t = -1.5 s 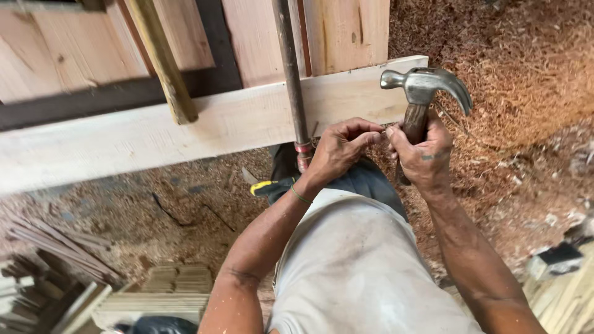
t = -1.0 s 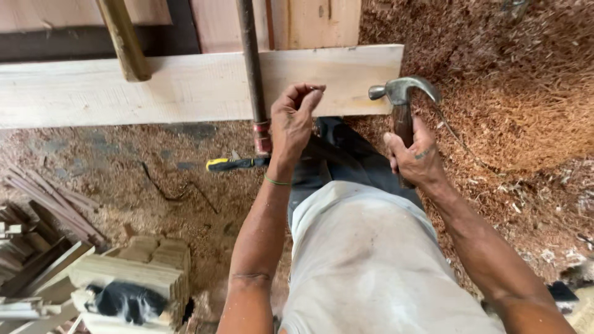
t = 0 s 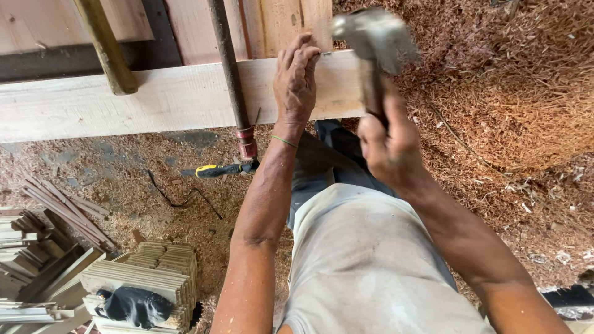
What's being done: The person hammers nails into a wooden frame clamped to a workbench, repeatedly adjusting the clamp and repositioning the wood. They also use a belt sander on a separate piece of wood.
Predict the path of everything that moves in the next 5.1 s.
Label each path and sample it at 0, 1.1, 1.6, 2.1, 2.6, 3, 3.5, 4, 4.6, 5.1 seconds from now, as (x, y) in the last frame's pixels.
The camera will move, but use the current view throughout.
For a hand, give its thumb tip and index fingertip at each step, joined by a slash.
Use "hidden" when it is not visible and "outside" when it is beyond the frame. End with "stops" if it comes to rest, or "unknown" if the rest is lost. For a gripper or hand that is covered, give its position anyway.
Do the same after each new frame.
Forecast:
claw hammer: (373, 70) (354, 58) (381, 68) (336, 54) (328, 58) (348, 73) (306, 78) (281, 74) (281, 54) (306, 62)
small metal nail: hidden hidden hidden (320, 109) (268, 87) (284, 52) (279, 54) (276, 54) hidden hidden
left hand: (313, 55)/(313, 51) (262, 107)/(263, 115) (207, 67)/(211, 66) (310, 110)/(311, 105) (269, 89)/(268, 86) (272, 57)/(277, 52) (274, 57)/(273, 53) (272, 60)/(273, 47) (208, 75)/(211, 60) (244, 73)/(241, 78)
right hand: (368, 114)/(371, 71) (363, 118)/(357, 130) (374, 124)/(372, 125) (331, 117)/(334, 115) (328, 123)/(333, 119) (348, 127)/(352, 131) (313, 125)/(326, 120) (298, 111)/(313, 113) (300, 105)/(312, 114) (326, 116)/(333, 123)

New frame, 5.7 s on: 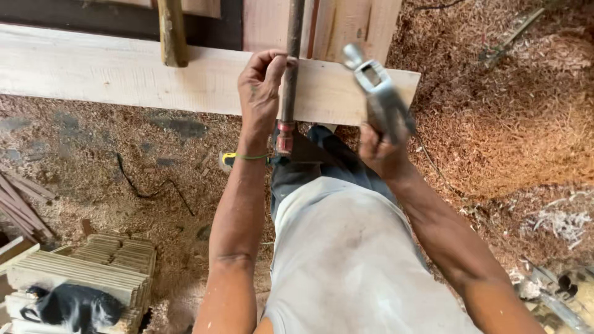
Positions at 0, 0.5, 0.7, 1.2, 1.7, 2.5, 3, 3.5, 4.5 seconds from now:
claw hammer: (381, 99) (389, 108) (406, 82) (397, 71) (380, 59) (404, 100) (360, 110) (411, 150) (385, 114)
small metal nail: (288, 57) (349, 62) (350, 63) (353, 62) hidden hidden hidden hidden hidden
small metal nail: hidden hidden hidden hidden hidden (273, 82) (329, 64) (365, 76) (364, 79)
left hand: (282, 56)/(287, 56) (344, 59)/(348, 57) (344, 60)/(347, 58) (345, 61)/(350, 61) (299, 66)/(295, 47) (271, 87)/(273, 81) (321, 64)/(326, 62) (360, 74)/(360, 74) (362, 79)/(366, 75)
right hand: (366, 123)/(369, 112) (390, 147)/(388, 158) (407, 133)/(404, 141) (400, 110)/(397, 121) (391, 98)/(387, 109) (384, 121)/(381, 133) (357, 135)/(361, 136) (388, 183)/(379, 191) (370, 145)/(362, 159)

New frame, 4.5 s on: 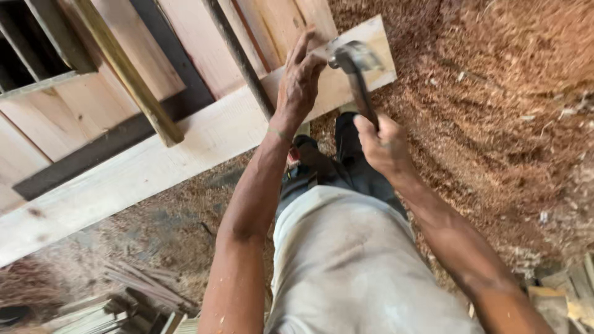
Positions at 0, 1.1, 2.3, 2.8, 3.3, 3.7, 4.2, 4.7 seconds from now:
claw hammer: (357, 80) (422, 64) (371, 94) (378, 92) (380, 36) (323, 61) (333, 64) (376, 4)
left hand: (323, 61)/(325, 56) (224, 123)/(224, 117) (238, 66)/(221, 53) unknown
right hand: (359, 117)/(362, 132) (385, 134)/(377, 136) (370, 129)/(374, 127) (380, 133)/(389, 132) (383, 88)/(385, 79) (342, 85)/(354, 82) (355, 87)/(364, 89) (381, 51)/(381, 52)

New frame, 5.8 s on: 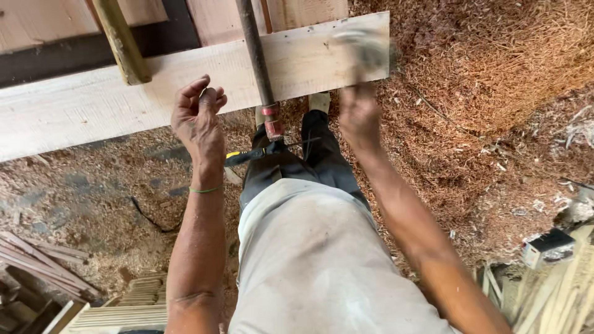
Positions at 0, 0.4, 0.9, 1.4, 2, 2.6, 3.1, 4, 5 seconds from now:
claw hammer: (360, 65) (396, 74) (373, 63) (346, 45) (318, 51) outside (376, 29) outside outside
small metal nail: (204, 91) (255, 68) (297, 47) (298, 47) hidden hidden hidden hidden hidden
left hand: (210, 89)/(206, 80) (253, 71)/(251, 62) (295, 47)/(294, 41) (295, 49)/(293, 44) (288, 66)/(278, 52) (276, 74)/(253, 57) (276, 79)/(254, 59) (228, 38)/(230, 48) outside
right hand: (356, 88)/(354, 90) (366, 88)/(366, 89) (369, 95)/(374, 96) (356, 90)/(365, 76) (337, 76)/(346, 63) (352, 44)/(359, 42) (365, 69)/(364, 73) outside outside

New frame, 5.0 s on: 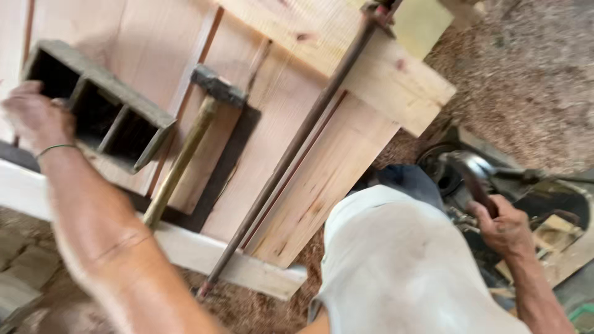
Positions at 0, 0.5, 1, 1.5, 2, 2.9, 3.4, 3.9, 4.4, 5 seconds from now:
claw hammer: (474, 184) (434, 116) (381, 28) (370, 58) (481, 6) (453, 57) (448, 24) (429, 52) (413, 51) (396, 74)
handful of nails: hidden hidden (109, 165) (385, 109) (423, 88) (452, 80) hidden hidden hidden hidden
small metal nail: hidden hidden hidden hidden hidden hidden (484, 53) (360, 112) (336, 90) (345, 85)

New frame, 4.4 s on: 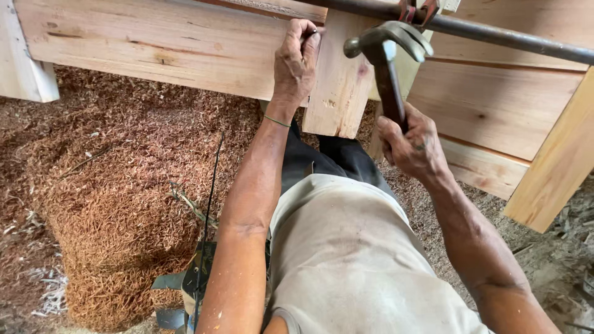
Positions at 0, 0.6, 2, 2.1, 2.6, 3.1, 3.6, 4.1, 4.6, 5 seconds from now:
claw hammer: (385, 69) (370, 50) outside outside (401, 36) (368, 57) (378, 86) (380, 98) (352, 90) (344, 76)
small metal nail: hidden hidden (256, 54) (256, 54) (265, 56) (275, 57) (287, 48) (316, 81) (320, 77) hidden
left hand: (313, 33)/(316, 33) (324, 39)/(321, 34) (217, 22)/(225, 12) (217, 21)/(226, 17) (272, 46)/(270, 58) (278, 56)/(280, 63) (287, 64)/(278, 44) (314, 79)/(315, 76) (320, 75)/(318, 71) (264, 121)/(272, 110)
right hand: (381, 120)/(384, 127) (375, 101)/(384, 104) (395, 85)/(393, 91) (385, 90)/(386, 92) (371, 91)/(379, 95) (379, 79)/(388, 69) (395, 116)/(400, 126) (390, 141)/(394, 135) (379, 121)/(388, 113) (380, 109)/(384, 109)

